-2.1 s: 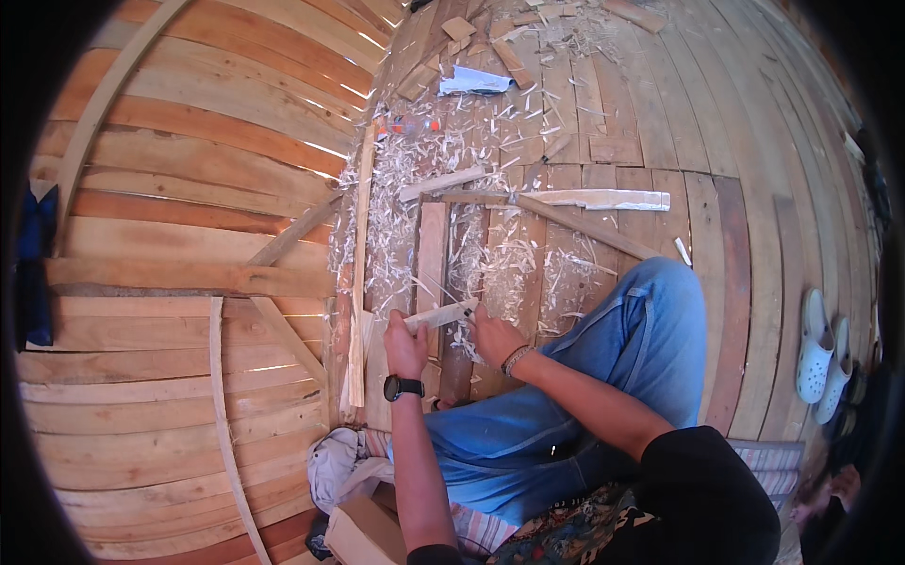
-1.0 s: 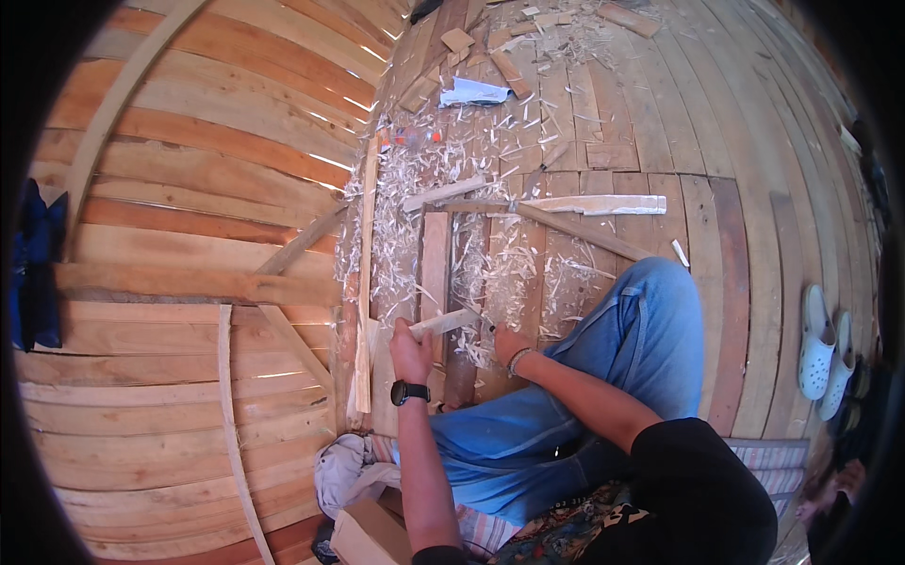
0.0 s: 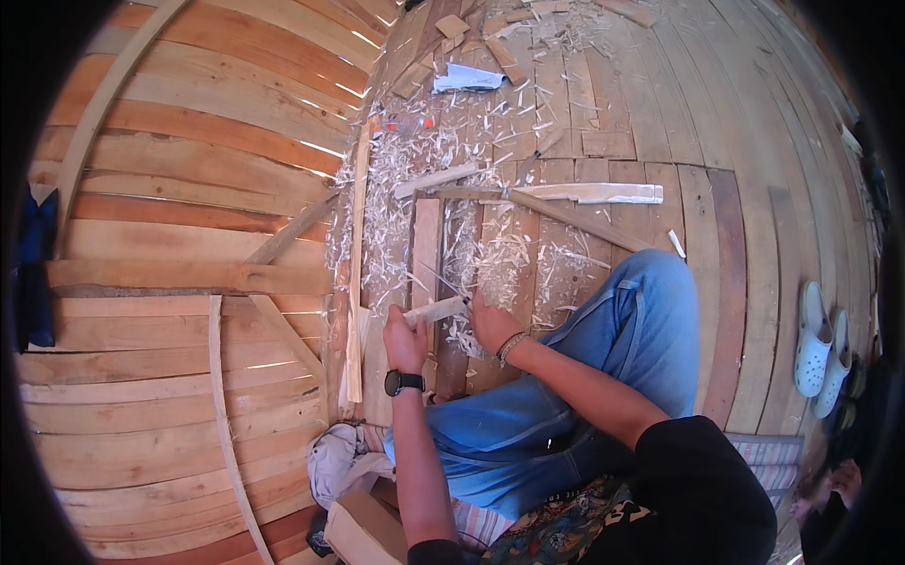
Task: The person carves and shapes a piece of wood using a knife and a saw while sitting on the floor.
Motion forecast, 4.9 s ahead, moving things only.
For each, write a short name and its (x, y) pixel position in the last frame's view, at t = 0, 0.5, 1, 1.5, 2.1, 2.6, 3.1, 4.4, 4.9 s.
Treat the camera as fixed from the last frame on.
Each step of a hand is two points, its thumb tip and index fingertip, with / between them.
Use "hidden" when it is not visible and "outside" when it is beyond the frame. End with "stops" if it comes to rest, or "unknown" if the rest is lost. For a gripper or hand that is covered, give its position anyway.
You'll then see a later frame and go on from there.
carving knife: (450, 285) (468, 300) (476, 301) (470, 301) (436, 293) (475, 301) (450, 284) (458, 279) (454, 287)

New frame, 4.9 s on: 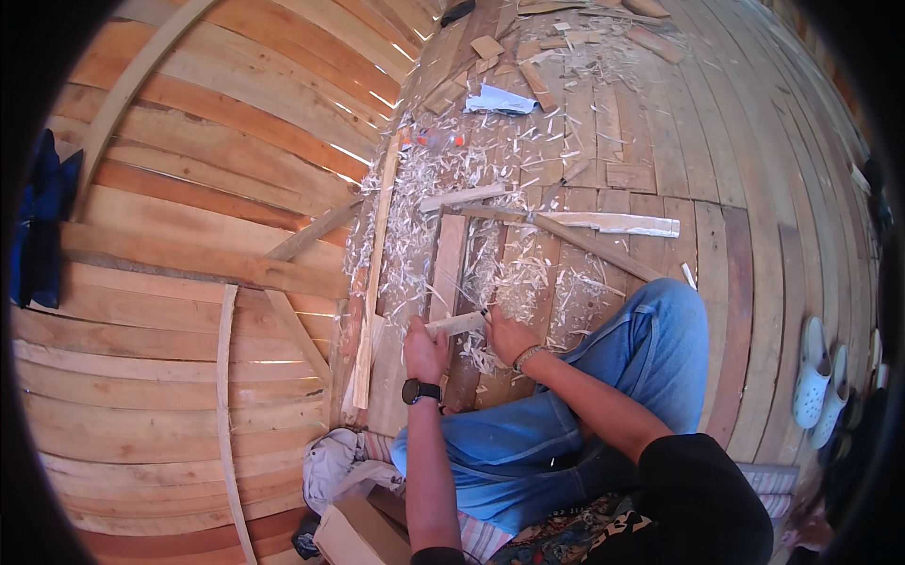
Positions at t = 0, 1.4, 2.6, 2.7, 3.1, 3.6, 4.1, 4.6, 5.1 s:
carving knife: (474, 302) (476, 295) (495, 317) (490, 303) (486, 304) (497, 316) (490, 286) (497, 316) (491, 278)

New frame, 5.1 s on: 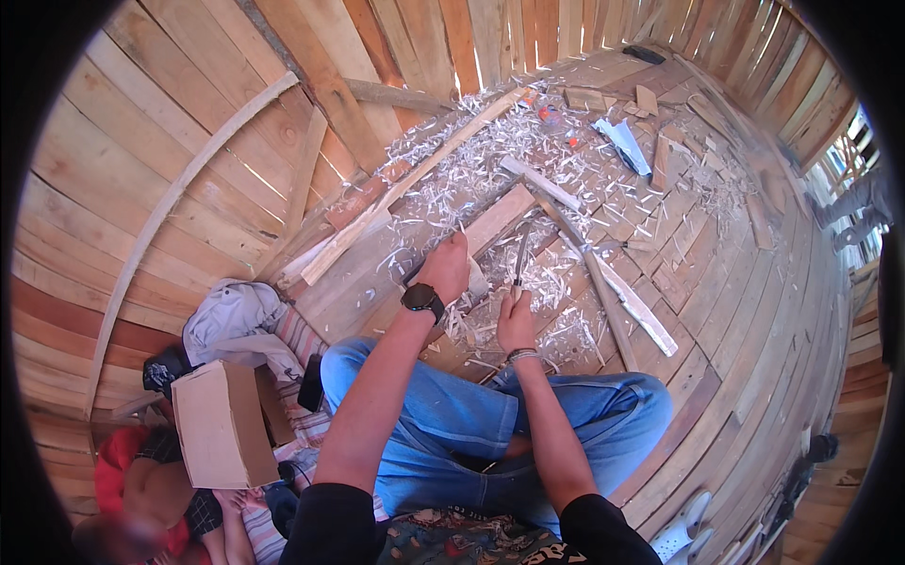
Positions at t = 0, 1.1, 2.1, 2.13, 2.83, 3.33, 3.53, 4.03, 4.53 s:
carving knife: (520, 264) (494, 297) (492, 302) (492, 300) (498, 296) (508, 274) (495, 303) (497, 286) (499, 269)
left hand: (467, 265)/(460, 248) (464, 266)/(456, 248) (464, 268)/(455, 250) (465, 268)/(457, 249) (454, 273)/(445, 256) (454, 276)/(445, 260) (464, 276)/(453, 259) (447, 276)/(438, 258) (452, 276)/(442, 260)
right hand: (500, 305)/(510, 308) (489, 316)/(500, 319) (483, 317)/(492, 321) (482, 319)/(491, 324) (490, 309)/(494, 314) (503, 298)/(508, 300) (487, 315)/(494, 315) (485, 311)/(495, 305) (494, 304)/(497, 305)

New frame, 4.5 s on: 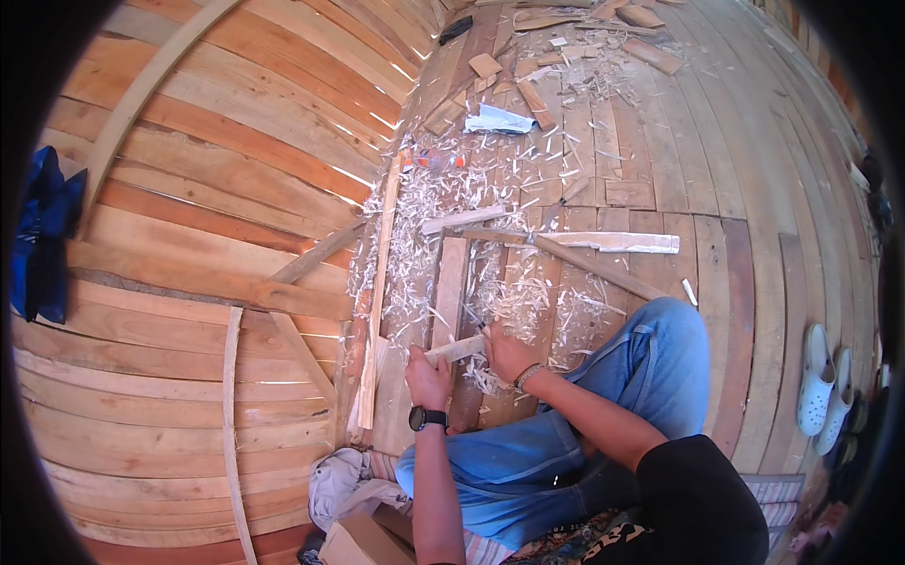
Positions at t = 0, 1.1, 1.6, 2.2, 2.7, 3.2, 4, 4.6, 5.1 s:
carving knife: (477, 319) (476, 332) (488, 342) (489, 334) (488, 333) (468, 312) (489, 343) (480, 330) (487, 341)
right hand: (494, 348)/(499, 345) (494, 357)/(499, 346) (505, 359)/(509, 355) (504, 350)/(510, 349) (500, 355)/(503, 347) (493, 348)/(495, 338) (504, 360)/(508, 355) (497, 358)/(499, 354) (502, 366)/(508, 358)

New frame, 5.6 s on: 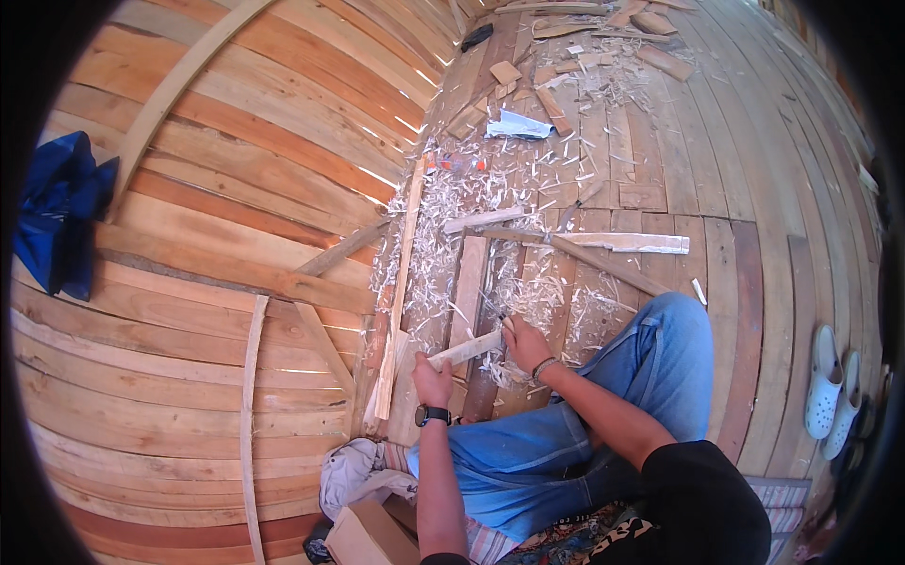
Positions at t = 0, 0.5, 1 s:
carving knife: (493, 308) (512, 333) (505, 321)
left hand: (448, 361)/(430, 357) (462, 346)/(444, 340) (470, 357)/(455, 352)
right hand: (507, 332)/(513, 328) (523, 348)/(528, 346) (519, 349)/(522, 344)

